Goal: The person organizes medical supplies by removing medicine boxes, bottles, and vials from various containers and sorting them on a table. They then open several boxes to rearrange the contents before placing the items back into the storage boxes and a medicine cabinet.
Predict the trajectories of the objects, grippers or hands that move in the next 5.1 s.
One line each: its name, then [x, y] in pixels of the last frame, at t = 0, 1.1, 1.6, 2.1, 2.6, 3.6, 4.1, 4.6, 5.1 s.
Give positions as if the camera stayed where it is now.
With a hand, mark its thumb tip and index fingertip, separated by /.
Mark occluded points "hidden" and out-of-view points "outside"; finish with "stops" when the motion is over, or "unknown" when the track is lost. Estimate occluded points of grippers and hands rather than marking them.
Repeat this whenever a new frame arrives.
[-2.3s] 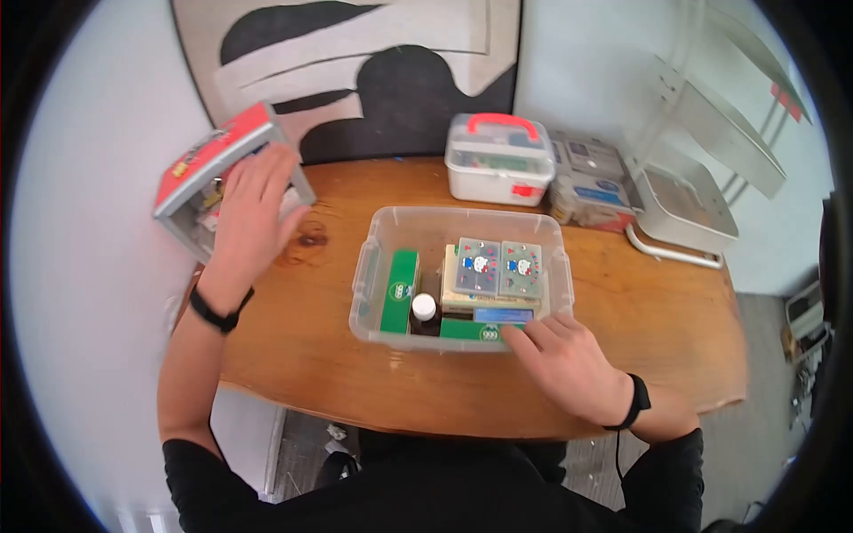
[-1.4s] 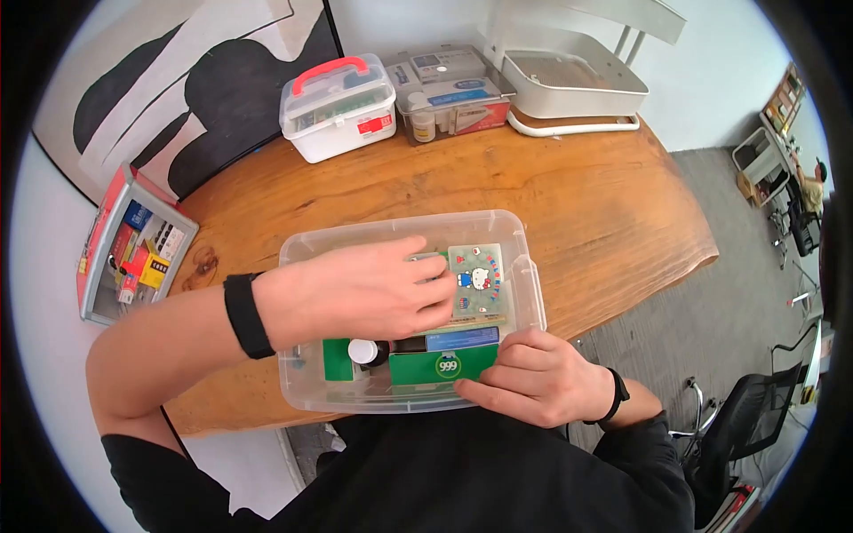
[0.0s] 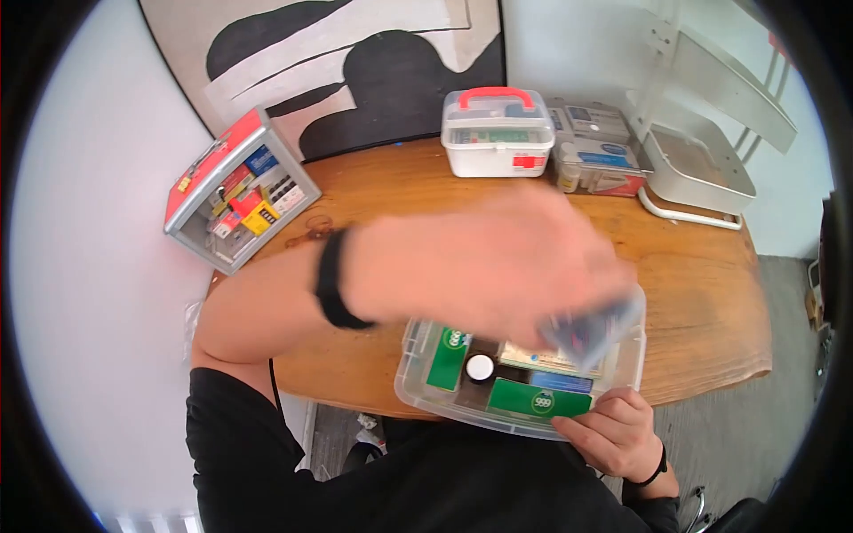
clear plastic storage bin: [522, 357] [517, 337] [517, 340] [532, 340] [523, 348] [532, 352] stops
pair of Hello Kitty pill cases: [589, 328] [341, 232] [352, 242] stops
brown bottle with white cap: [480, 372] [480, 372] [480, 372] [478, 327] [473, 250] [373, 199] stops
cream and green medicine box: [544, 352] [544, 352] [544, 352] [544, 352] [544, 352] [544, 352] [566, 335] [568, 329] [580, 241]
left hand: [551, 332]/[607, 288] [345, 248]/[318, 235] [341, 235]/[327, 234] [460, 375]/[470, 358] [418, 229]/[448, 211] [511, 305]/[542, 291] [523, 336]/[554, 302] [524, 342]/[551, 307] [468, 277]/[511, 221]

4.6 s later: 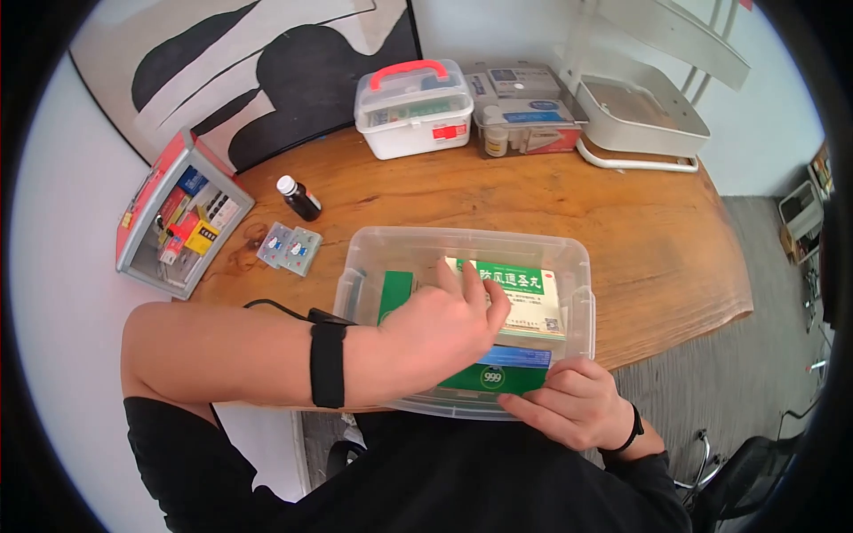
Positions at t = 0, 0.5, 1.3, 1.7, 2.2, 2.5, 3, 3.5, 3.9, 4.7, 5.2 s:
clear plastic storage bin: [464, 320] [464, 326] [486, 322] stops
cream and green medicine box: [504, 300] [476, 205] [380, 220] stops
small blue and white medicine box: [514, 357] [514, 357] [514, 357] [538, 341] [402, 324] [321, 281] [330, 300] stops
green 999 medicine box: [490, 378] [490, 378] [490, 378] [490, 378] [490, 378] [490, 378] [514, 370] [495, 335] [480, 164] [462, 189] [462, 189]
left hand: [454, 320]/[476, 280] [356, 264]/[381, 199] [349, 261]/[350, 216] [317, 304]/[311, 276] [351, 340]/[329, 273] [289, 281]/[290, 261] [329, 329]/[318, 297] [332, 361]/[317, 330] [365, 383]/[345, 353] stops
right hand: [533, 412]/[507, 398] [534, 409]/[512, 397] [567, 427]/[570, 385] [566, 359]/[577, 339] [435, 343]/[428, 309] [499, 349]/[497, 307] [546, 387]/[549, 358] [537, 346]/[529, 308] [486, 161]/[511, 158] [530, 354]/[509, 279] [530, 362]/[512, 297]

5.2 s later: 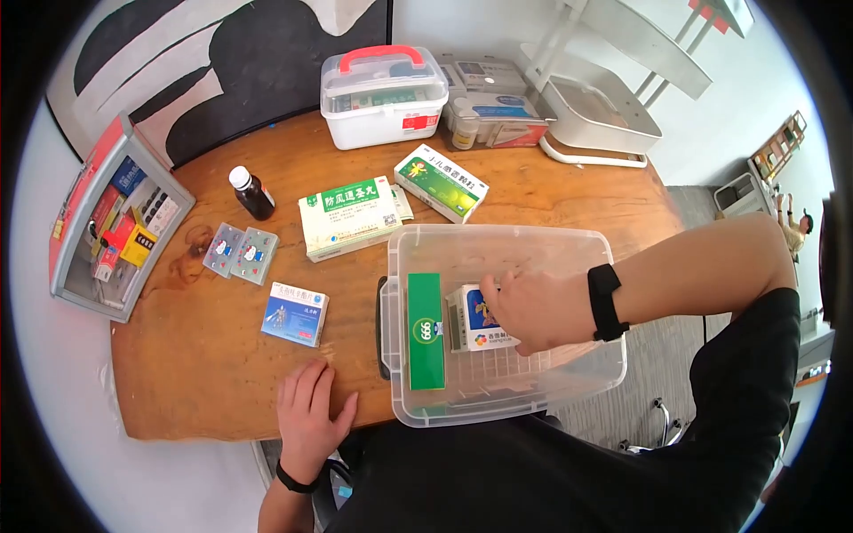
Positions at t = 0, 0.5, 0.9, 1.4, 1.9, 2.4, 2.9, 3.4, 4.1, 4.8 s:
clear plastic storage bin: [501, 322] [501, 322] [501, 322] [501, 322] [501, 322] [501, 322] [501, 322] [548, 333] [680, 216] [693, 168]
white medicine box with blue picture: [501, 317] [547, 263] [534, 187] [524, 199] stops
green 999 medicine box: [425, 330] [425, 330] [425, 330] [425, 330] [441, 322] [404, 129] [342, 167] stops
right hand: [527, 353]/[502, 291] [601, 312]/[559, 215] [552, 216]/[530, 169] [490, 284]/[462, 261] [456, 344]/[447, 326] [414, 139]/[398, 99] [426, 160]/[415, 120] [642, 300]/[633, 271] [711, 243]/[703, 252] [724, 216]/[729, 215]

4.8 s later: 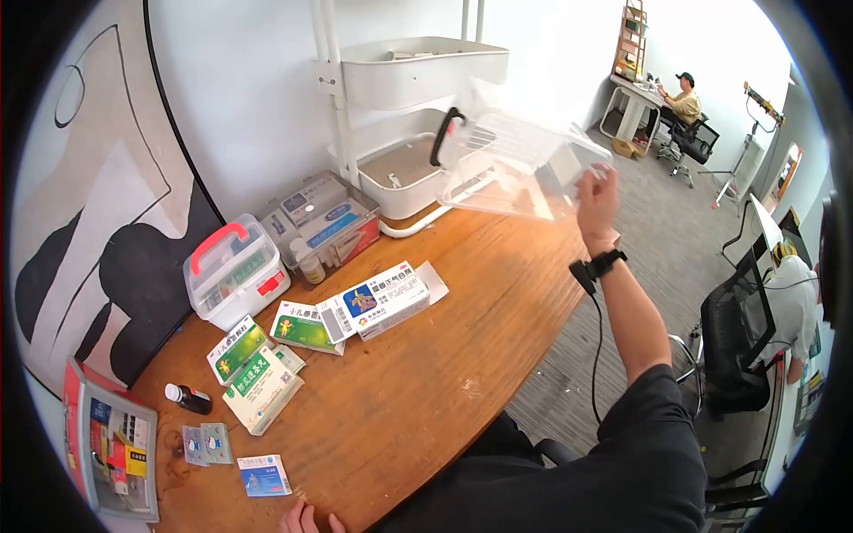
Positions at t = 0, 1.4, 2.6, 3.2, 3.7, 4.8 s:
clear plastic storage bin: [520, 160] [417, 144] stops
white first-aid box with clear lid and red handle: [236, 270] [236, 270] [238, 272] [231, 276] [230, 270] [320, 398]
left hand: [328, 515]/[309, 507] [329, 519]/[313, 511] [328, 517]/[305, 509] [328, 518]/[306, 510] [309, 515]/[281, 502] [334, 478]/[251, 454]
right hand: [584, 173]/[590, 166] [363, 235]/[355, 209] [257, 278]/[210, 241] [262, 287]/[209, 256] [250, 269]/[216, 241] [389, 416]/[326, 364]

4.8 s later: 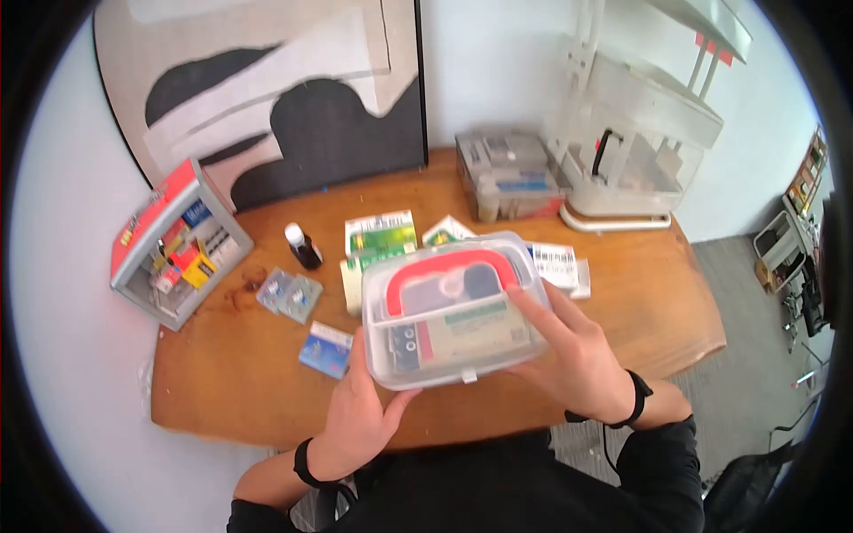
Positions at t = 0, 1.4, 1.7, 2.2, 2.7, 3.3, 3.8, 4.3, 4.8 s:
white first-aid box with clear lid and red handle: [456, 313] [453, 375] stops
grey digital thermometer: hidden [421, 358] [440, 357] [320, 282] [333, 297] stops
small dark blue case: [481, 280] [481, 280] [479, 349] [486, 346] [481, 344] [272, 335] [283, 345] stops
white insert tray: [446, 285] [446, 285] [446, 285] [446, 285] [446, 285] [432, 350] [444, 345] [620, 254] [597, 260]
left hand: [415, 389]/[357, 325] [388, 403]/[376, 340] [411, 371]/[421, 349] [328, 295]/[314, 281] [354, 315]/[345, 293] [269, 333]/[266, 324] [399, 442]/[396, 415] [398, 431]/[408, 420] [401, 416]/[411, 373]
right hand: [516, 361]/[514, 284] [496, 233]/[504, 220] [503, 363]/[483, 332] [504, 365]/[480, 327] [492, 366]/[479, 331] [486, 375]/[480, 349] [487, 377]/[493, 362] [632, 281]/[638, 277] [546, 331]/[545, 306]

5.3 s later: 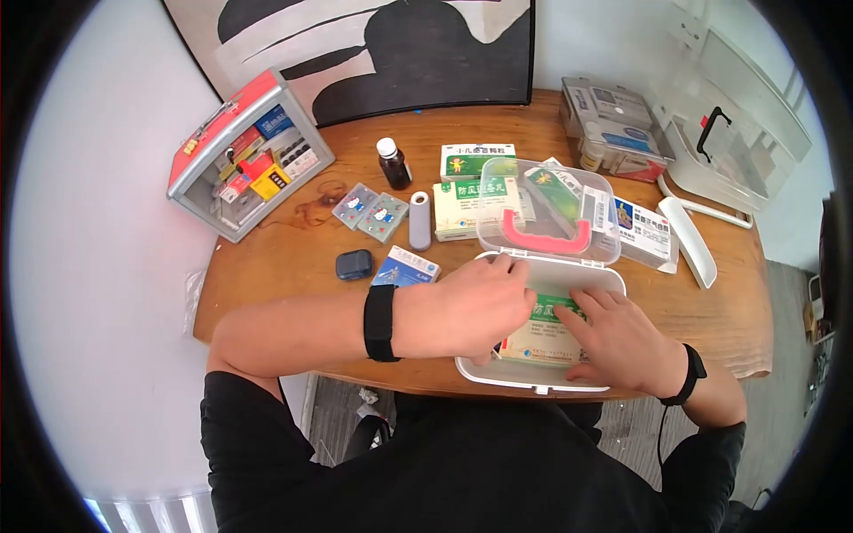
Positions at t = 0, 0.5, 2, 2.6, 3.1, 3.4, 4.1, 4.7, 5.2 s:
pack of small dark vials: [500, 326] [374, 217] [331, 234] stops
cream and green medicine box with red tape: [546, 329] [540, 327] [570, 293] [719, 268] [678, 299] [657, 270] [664, 238] [682, 206] [663, 268]
left hand: [477, 341]/[507, 300] [367, 243]/[369, 187] [474, 388]/[477, 353] [466, 381]/[481, 362] [467, 380]/[483, 365] [468, 381]/[484, 364] [469, 381]/[485, 365] [469, 381]/[487, 364] [466, 381]/[480, 371]
right hand: [572, 371]/[562, 309] [566, 377]/[549, 304] [602, 353]/[571, 252] [719, 309]/[730, 254] [678, 345]/[685, 277] [660, 312]/[662, 243] [657, 285]/[673, 212] [671, 263]/[691, 179] [664, 313]/[671, 245]

